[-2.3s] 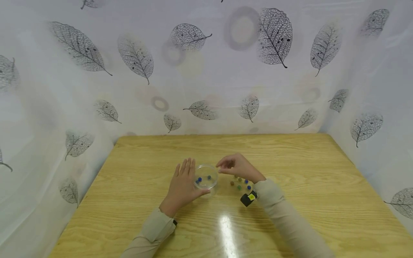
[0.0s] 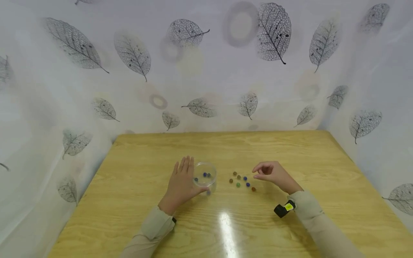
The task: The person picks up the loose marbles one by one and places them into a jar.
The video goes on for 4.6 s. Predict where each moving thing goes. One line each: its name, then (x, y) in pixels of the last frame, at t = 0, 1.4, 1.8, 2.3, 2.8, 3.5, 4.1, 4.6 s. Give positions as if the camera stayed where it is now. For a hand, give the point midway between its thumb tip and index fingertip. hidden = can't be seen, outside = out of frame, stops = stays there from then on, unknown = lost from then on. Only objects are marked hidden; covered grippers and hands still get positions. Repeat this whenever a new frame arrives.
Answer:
reddish amber marble: (254, 189) (253, 189) (264, 194) (267, 194) (268, 193) (268, 175) (247, 167) (231, 170)
left hand: (200, 174) (200, 174) (206, 181) stops
right hand: (254, 174) (254, 190) (263, 197) (266, 198) (267, 197) (266, 178) (246, 170) (230, 172)

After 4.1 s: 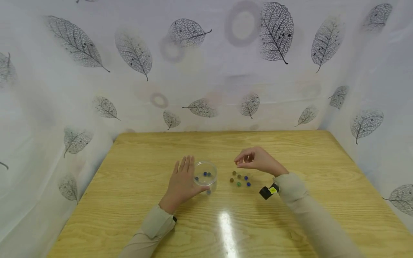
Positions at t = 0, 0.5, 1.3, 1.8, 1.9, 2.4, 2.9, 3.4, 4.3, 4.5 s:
reddish amber marble: (236, 163) (221, 164) (214, 167) (201, 181) (201, 181) hidden hidden hidden hidden hidden
right hand: (235, 165) (220, 166) (213, 169) (216, 167) (218, 167) (232, 168) (244, 175) (247, 180) (248, 187) (248, 187)

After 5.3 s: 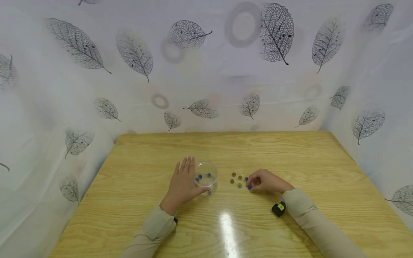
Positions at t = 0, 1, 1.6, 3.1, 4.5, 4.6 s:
dark blue marble: (249, 187) (251, 183) (247, 175) (216, 171) hidden hidden
right hand: (249, 190) (250, 187) (245, 178) (214, 174) stops

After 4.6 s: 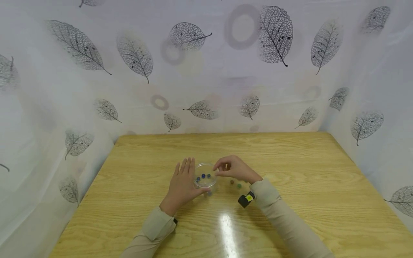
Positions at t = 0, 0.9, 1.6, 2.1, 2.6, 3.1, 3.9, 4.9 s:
dark blue marble: (246, 180) (246, 180) (246, 180) (247, 180) (246, 180) (247, 181) (248, 180) (237, 165)
right hand: (214, 173) (240, 173) (245, 179) (245, 182) (244, 183) (246, 184) (246, 184) (235, 168)

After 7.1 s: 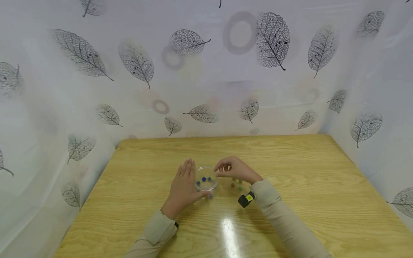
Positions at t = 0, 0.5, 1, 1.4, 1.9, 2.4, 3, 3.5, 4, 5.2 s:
olive green marble: (240, 181) (240, 181) (240, 181) (240, 181) (240, 181) (239, 181) (239, 181) (240, 180) (239, 172) (216, 174)
right hand: (215, 174) (225, 173) (233, 177) (237, 181) (239, 183) (238, 184) (239, 185) (239, 182) (237, 173) (215, 174)

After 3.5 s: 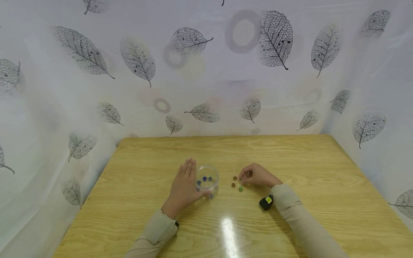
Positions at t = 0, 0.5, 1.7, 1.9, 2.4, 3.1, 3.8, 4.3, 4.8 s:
olive green marble: (241, 180) (240, 172) (217, 174) (215, 175) hidden hidden hidden hidden hidden
right hand: (240, 182) (239, 173) (216, 174) (214, 175) (214, 176) (225, 172) (235, 178) stops

